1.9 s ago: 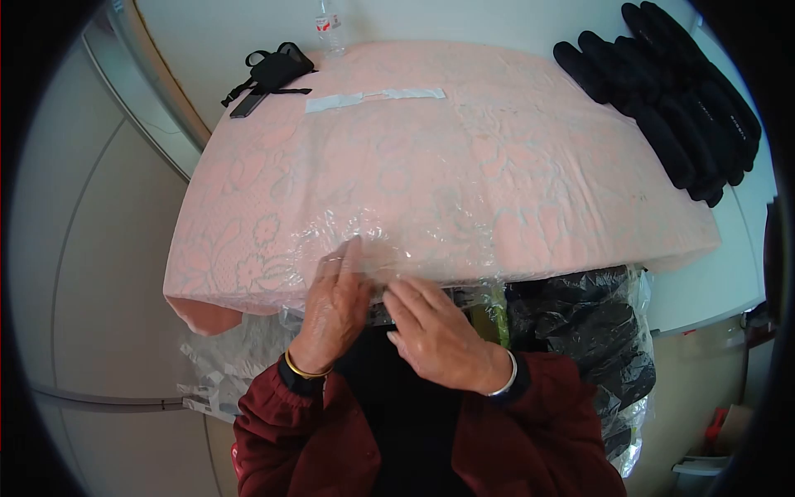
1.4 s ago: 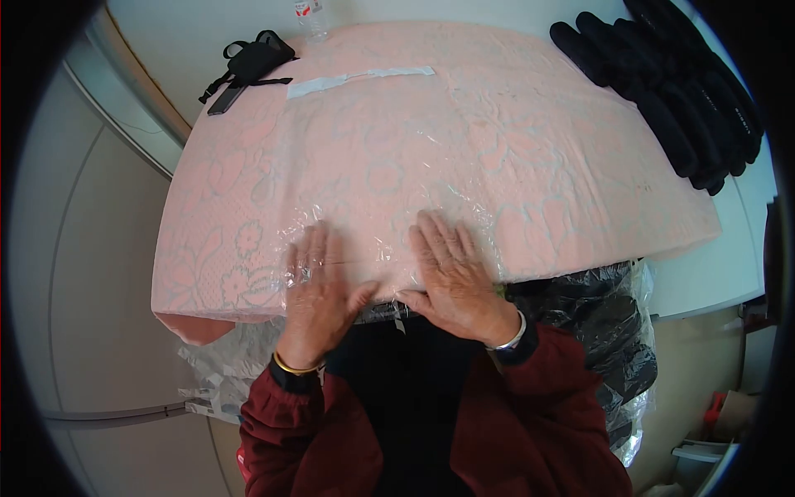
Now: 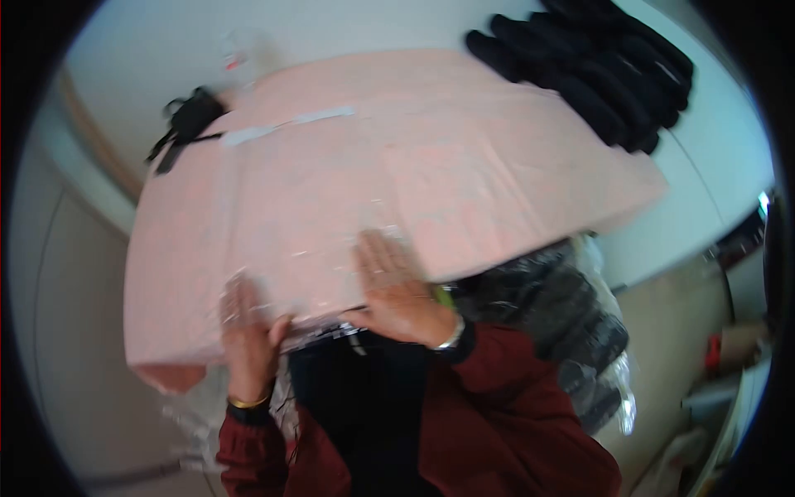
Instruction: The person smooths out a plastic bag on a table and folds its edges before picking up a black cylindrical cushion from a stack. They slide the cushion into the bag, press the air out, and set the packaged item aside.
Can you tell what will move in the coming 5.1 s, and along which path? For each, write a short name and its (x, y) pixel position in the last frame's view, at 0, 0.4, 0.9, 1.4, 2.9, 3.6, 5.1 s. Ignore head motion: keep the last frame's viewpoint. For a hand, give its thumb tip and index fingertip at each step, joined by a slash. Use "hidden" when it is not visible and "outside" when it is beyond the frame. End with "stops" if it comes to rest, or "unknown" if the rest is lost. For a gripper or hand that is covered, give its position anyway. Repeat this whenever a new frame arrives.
clear plastic bag with white handle strip: (317, 224) (334, 223) (333, 227) (328, 223) (339, 203) (322, 200) (348, 225)
left hand: (285, 318)/(244, 283) (275, 313)/(246, 283) (274, 307)/(247, 280) (273, 308)/(248, 281) (317, 301)/(304, 277) (319, 314)/(313, 293) (256, 323)/(240, 307)
right hand: (348, 316)/(361, 248) (364, 335)/(342, 265) (361, 317)/(340, 284) (352, 312)/(338, 279) (341, 315)/(333, 272) (335, 318)/(329, 259) (347, 347)/(335, 325)

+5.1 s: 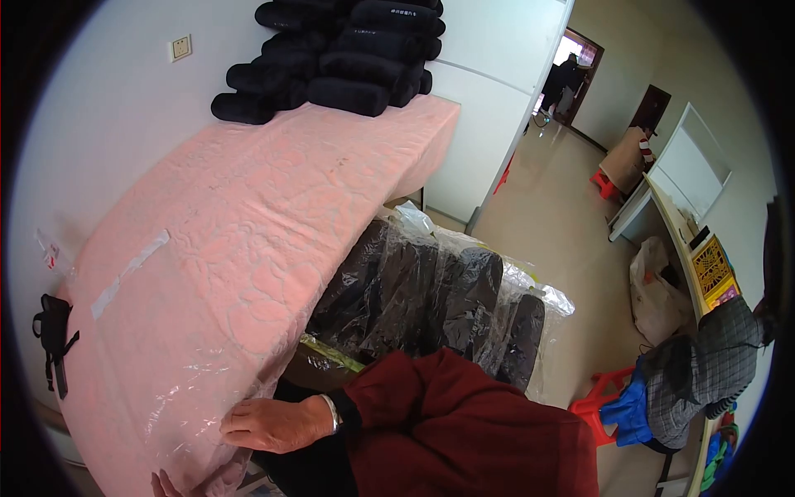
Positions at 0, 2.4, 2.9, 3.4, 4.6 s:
clear plastic bag with white handle strip: (180, 360) hidden hidden (175, 379) (155, 425)

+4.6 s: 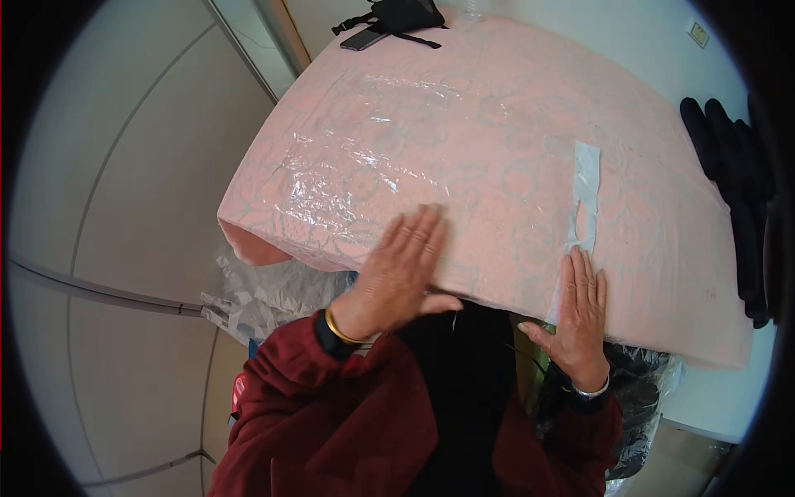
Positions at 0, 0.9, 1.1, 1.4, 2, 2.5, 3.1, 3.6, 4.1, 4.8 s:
clear plastic bag with white handle strip: (441, 193) (440, 192) (435, 192) (436, 186) (456, 208) (485, 213) (493, 200) (493, 195) (494, 192) (496, 184)
left hand: (458, 307)/(440, 220) (467, 300)/(450, 217) (509, 333)/(512, 247) (378, 237)/(356, 171) (319, 258)/(322, 232) (446, 354)/(467, 332) (443, 362)/(444, 336) (473, 312)/(467, 235) (380, 264)/(377, 210) (493, 335)/(499, 259)
right hand: (529, 319)/(569, 257) (537, 329)/(538, 285) (545, 321)/(538, 282) (557, 318)/(543, 281) (615, 294)/(640, 261) (533, 313)/(549, 272) (580, 292)/(595, 253) (513, 321)/(548, 253) (537, 321)/(561, 267) (514, 317)/(532, 256)

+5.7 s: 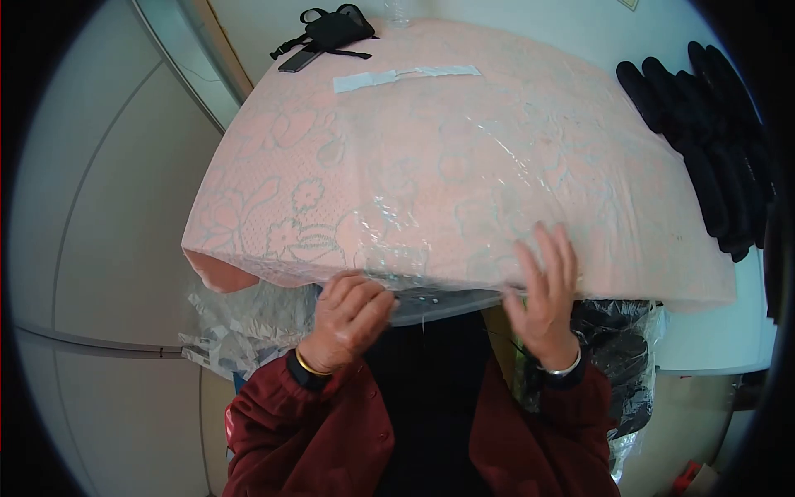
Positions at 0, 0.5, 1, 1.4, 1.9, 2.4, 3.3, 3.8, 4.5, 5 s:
clear plastic bag with white handle strip: (435, 180) (453, 203) (482, 162) (484, 141) (488, 144) (471, 153) (451, 198) (443, 204) (436, 214) (427, 209)
left hand: (387, 306)/(389, 294) (402, 305)/(390, 258) (359, 251)/(357, 216) (370, 274)/(373, 246) (369, 264)/(371, 237) (365, 282)/(366, 251) (413, 278)/(399, 218) (306, 273)/(283, 221) (450, 296)/(430, 222) (342, 255)/(310, 200)
right hand: (512, 284)/(512, 254) (524, 330)/(517, 325) (589, 289)/(587, 257) (527, 262)/(527, 241) (544, 270)/(551, 246) (521, 252)/(514, 239) (440, 276)/(454, 220) (537, 283)/(559, 238) (465, 278)/(487, 217) unknown

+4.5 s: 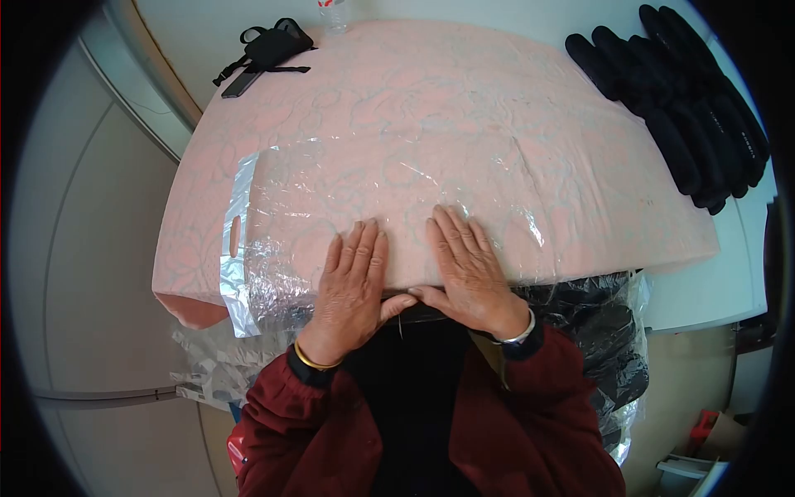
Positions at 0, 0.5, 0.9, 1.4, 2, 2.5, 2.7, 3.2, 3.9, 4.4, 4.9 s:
clear plastic bag with white handle strip: (385, 224) (377, 218) (377, 249) (368, 242) (365, 244) (369, 234) (372, 232) (375, 231) (369, 231) (364, 180) (422, 143)
left hand: (412, 304)/(380, 233) (299, 279)/(261, 229) (282, 303)/(255, 261) (369, 284)/(349, 232) (295, 282)/(251, 236) (392, 293)/(362, 231) (395, 297)/(362, 231) unknown

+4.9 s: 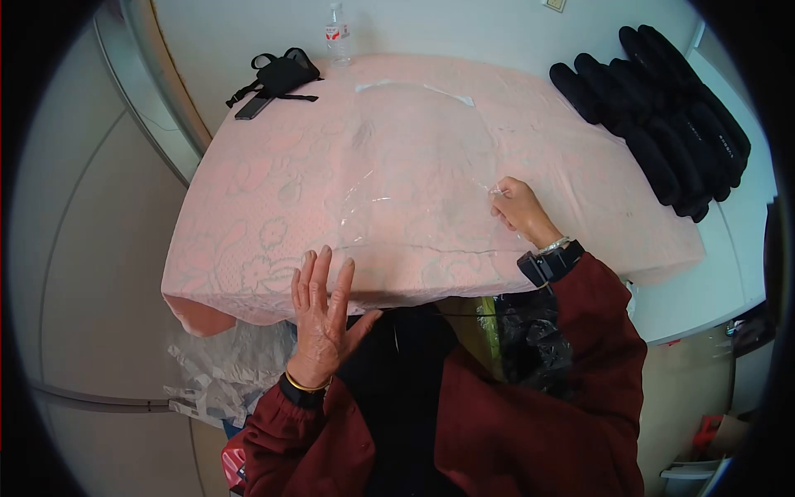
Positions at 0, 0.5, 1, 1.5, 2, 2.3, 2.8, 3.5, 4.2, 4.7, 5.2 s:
clear plastic bag with white handle strip: (420, 168) (423, 186) (411, 197) (412, 198) (413, 201) (412, 199) (437, 192) (435, 188) (449, 195) (441, 189) hidden
left hand: (371, 312)/(353, 263) (333, 270)/(335, 252) (348, 305)/(329, 267) (386, 304)/(351, 238) (371, 312)/(335, 251) (410, 325)/(392, 278) (409, 311)/(393, 254) (380, 298)/(344, 241) (383, 309)/(371, 241) (383, 305)/(374, 239) unknown
right hand: (490, 195)/(492, 199) (494, 224)/(497, 220) (477, 250)/(480, 213) (465, 281)/(475, 224) (484, 289)/(487, 252) (453, 307)/(459, 266) (424, 298)/(439, 247) (469, 273)/(468, 249) (621, 128)/(617, 120) (596, 115)/(607, 109) (581, 114)/(591, 102)

